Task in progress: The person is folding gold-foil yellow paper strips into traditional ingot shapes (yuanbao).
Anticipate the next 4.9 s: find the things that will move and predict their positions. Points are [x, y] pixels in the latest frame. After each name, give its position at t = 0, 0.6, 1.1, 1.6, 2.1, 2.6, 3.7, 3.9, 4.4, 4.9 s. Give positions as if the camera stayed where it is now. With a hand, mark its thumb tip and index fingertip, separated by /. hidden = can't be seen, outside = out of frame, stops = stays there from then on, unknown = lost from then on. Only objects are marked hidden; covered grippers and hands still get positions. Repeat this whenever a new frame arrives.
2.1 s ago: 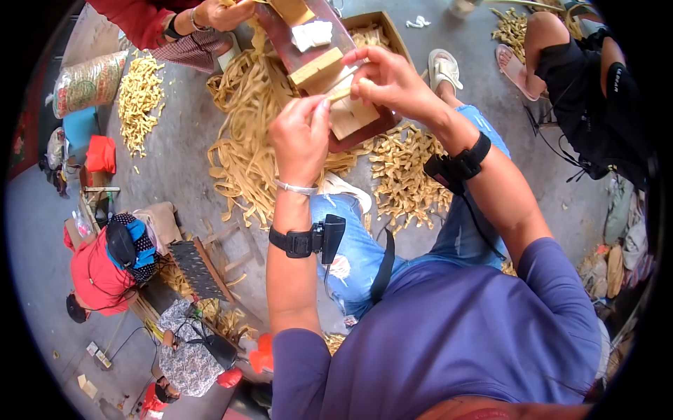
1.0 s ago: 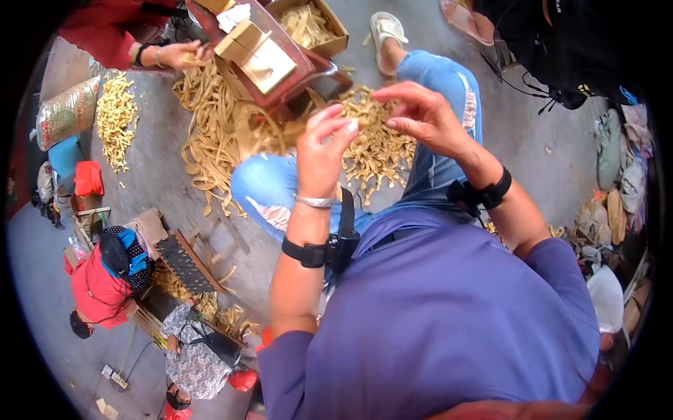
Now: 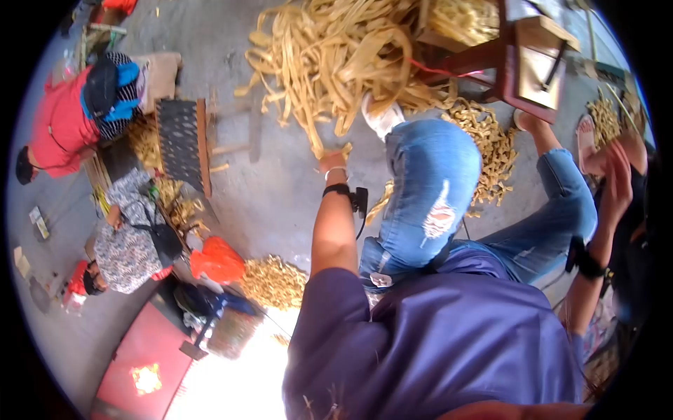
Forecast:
long yellow strip: [316, 142] [291, 88] [282, 237] [378, 377] hidden [537, 371] [528, 294] [535, 296] [529, 272] [562, 279]
left hand: [337, 159]/[335, 158] [298, 106]/[291, 96] [302, 269]/[297, 265] [404, 354]/[399, 367] [438, 375]/[432, 382] [547, 404]/[570, 376] [508, 288]/[514, 288] [519, 297]/[531, 287] [514, 256]/[524, 247] [553, 286]/[563, 266]
right hand: [611, 163]/[612, 148] [592, 170]/[593, 161] [423, 277]/[414, 271] [387, 416]/[380, 404] unknown

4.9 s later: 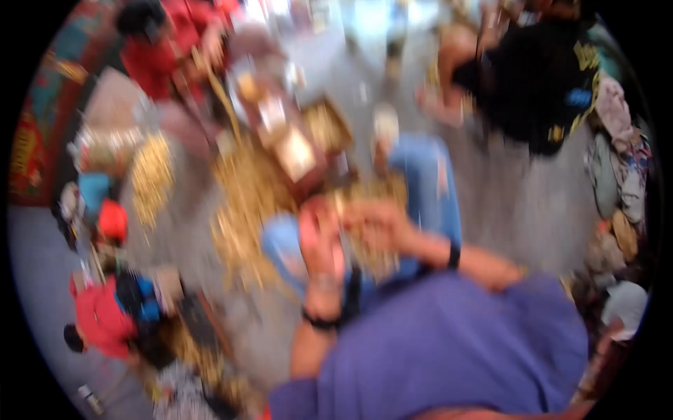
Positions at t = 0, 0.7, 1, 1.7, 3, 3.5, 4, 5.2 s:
long yellow strip: [339, 208] [361, 221] [362, 221] [354, 228] [326, 239] [319, 213] [314, 198] [280, 139]
left hand: [331, 218]/[321, 205] [356, 228]/[357, 207] [359, 231]/[350, 204] [342, 223]/[346, 214] [344, 238]/[337, 225] [311, 224]/[309, 224] [314, 200]/[310, 198] [274, 146]/[280, 151]
right hand: [356, 227]/[347, 218] [359, 225]/[358, 213] [359, 221]/[362, 213] [352, 226]/[351, 215] [352, 234]/[349, 227] [343, 207]/[339, 201] [327, 195]/[325, 188] [289, 130]/[289, 128]

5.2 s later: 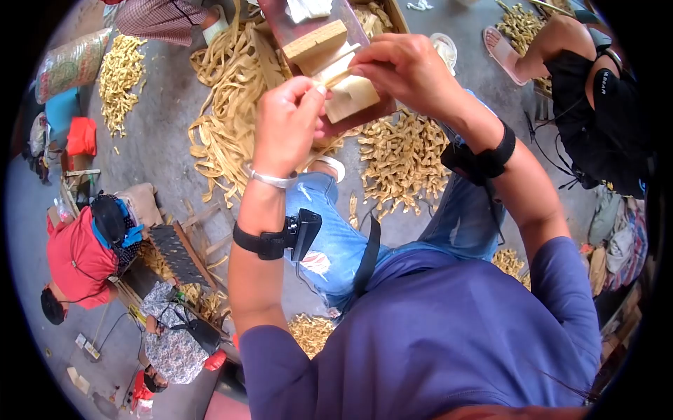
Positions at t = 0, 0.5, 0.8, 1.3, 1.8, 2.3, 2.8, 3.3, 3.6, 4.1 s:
long yellow strip: [336, 78] [382, 69] [415, 178] [464, 284] [448, 313] [453, 286] [438, 308] [419, 308] [406, 292] [407, 289]
left hand: [321, 87]/[329, 97] [383, 146]/[379, 146] [378, 161]/[399, 147] [451, 304]/[450, 306] [446, 310]/[450, 311] [443, 299]/[443, 288] [435, 313]/[422, 312] [391, 316]/[379, 317] [413, 314]/[416, 275] [379, 277]/[401, 275]
right hand: [362, 69]/[361, 63] [395, 69]/[381, 64] [449, 202]/[432, 187] [476, 267]/[469, 259] [457, 313]/[464, 299] [462, 299]/[467, 272] [444, 317]/[428, 296] [456, 297]/[451, 294] [446, 284]/[438, 276] [430, 304]/[424, 302]

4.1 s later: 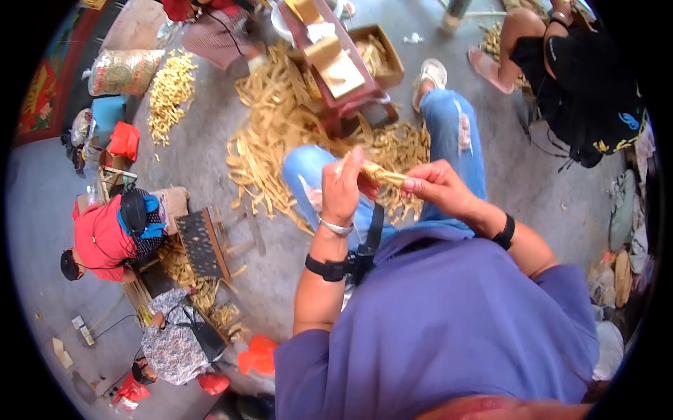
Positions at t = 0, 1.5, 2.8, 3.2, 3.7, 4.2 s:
long yellow strip: [383, 175] [344, 85] [408, 112] [446, 162] [417, 192] [417, 170]
left hand: [356, 154]/[379, 172] [336, 93]/[337, 106] [397, 123]/[400, 111] [441, 176]/[437, 169] [422, 192]/[417, 187] [419, 181]/[412, 172]
right hand: [405, 187]/[403, 197] [360, 85]/[357, 80] [412, 150]/[410, 145] [464, 151]/[461, 144] [432, 199]/[427, 191] [426, 184]/[412, 169]

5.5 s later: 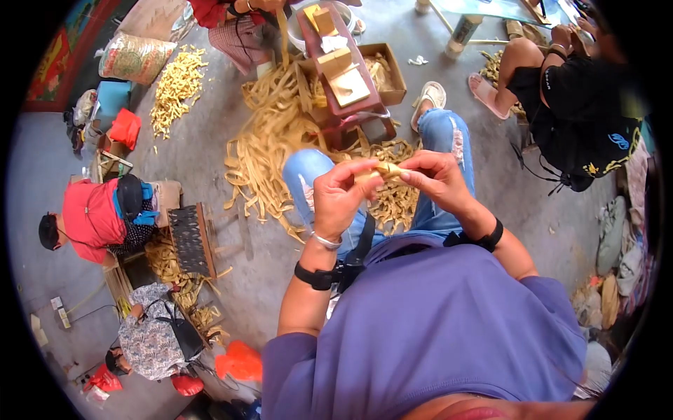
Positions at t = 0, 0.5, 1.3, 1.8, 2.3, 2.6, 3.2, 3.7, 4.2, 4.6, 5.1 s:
long yellow strip: [386, 170] [380, 167] [370, 172] [381, 163] [363, 110] [346, 73] [372, 63] [428, 119] [414, 158] [406, 169] [397, 173]
left hand: [370, 170]/[369, 160] [363, 169]/[361, 158] [349, 158]/[366, 166] [373, 172]/[373, 153] [354, 114]/[353, 110] [337, 80]/[336, 80] [357, 104]/[367, 115] [431, 145]/[422, 143] [406, 161]/[408, 156] [399, 168]/[394, 160] [379, 175]/[377, 170]
right hand: [404, 174]/[400, 170] [398, 171]/[398, 171] [385, 180]/[389, 173] [382, 172]/[382, 162] [377, 108]/[375, 104] [358, 71]/[359, 73] [377, 65]/[367, 65] [438, 110]/[426, 104] [407, 153]/[410, 160] [421, 171]/[407, 168] [418, 175]/[411, 170]

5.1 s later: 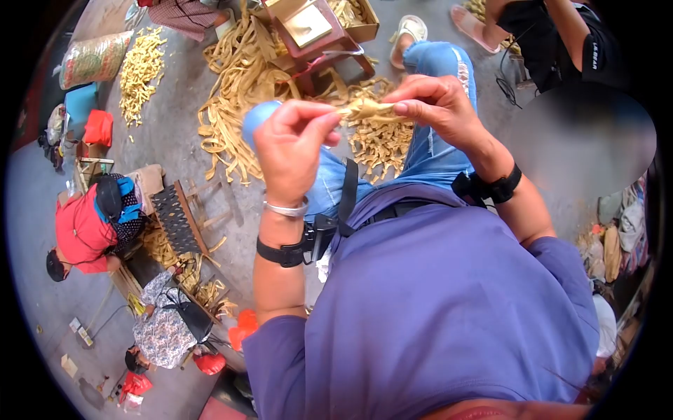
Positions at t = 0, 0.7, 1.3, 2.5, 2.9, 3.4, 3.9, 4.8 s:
long yellow strip: [365, 109] [348, 85] [333, 53] outside [426, 33] [384, 91] [377, 92] [354, 113]
left hand: [341, 115]/[338, 109] [346, 94]/[343, 81] [328, 61]/[323, 54] [320, 27]/[332, 36] [411, 45]/[404, 42] [385, 98]/[373, 93] [383, 104]/[373, 86] [375, 122]/[369, 102]
right hand: [393, 110]/[384, 104] [381, 80]/[382, 80] [342, 55]/[345, 55] outside/[321, 1] [430, 16]/[416, 16] [392, 97]/[382, 94] [396, 99]/[377, 96] [385, 108]/[385, 102]

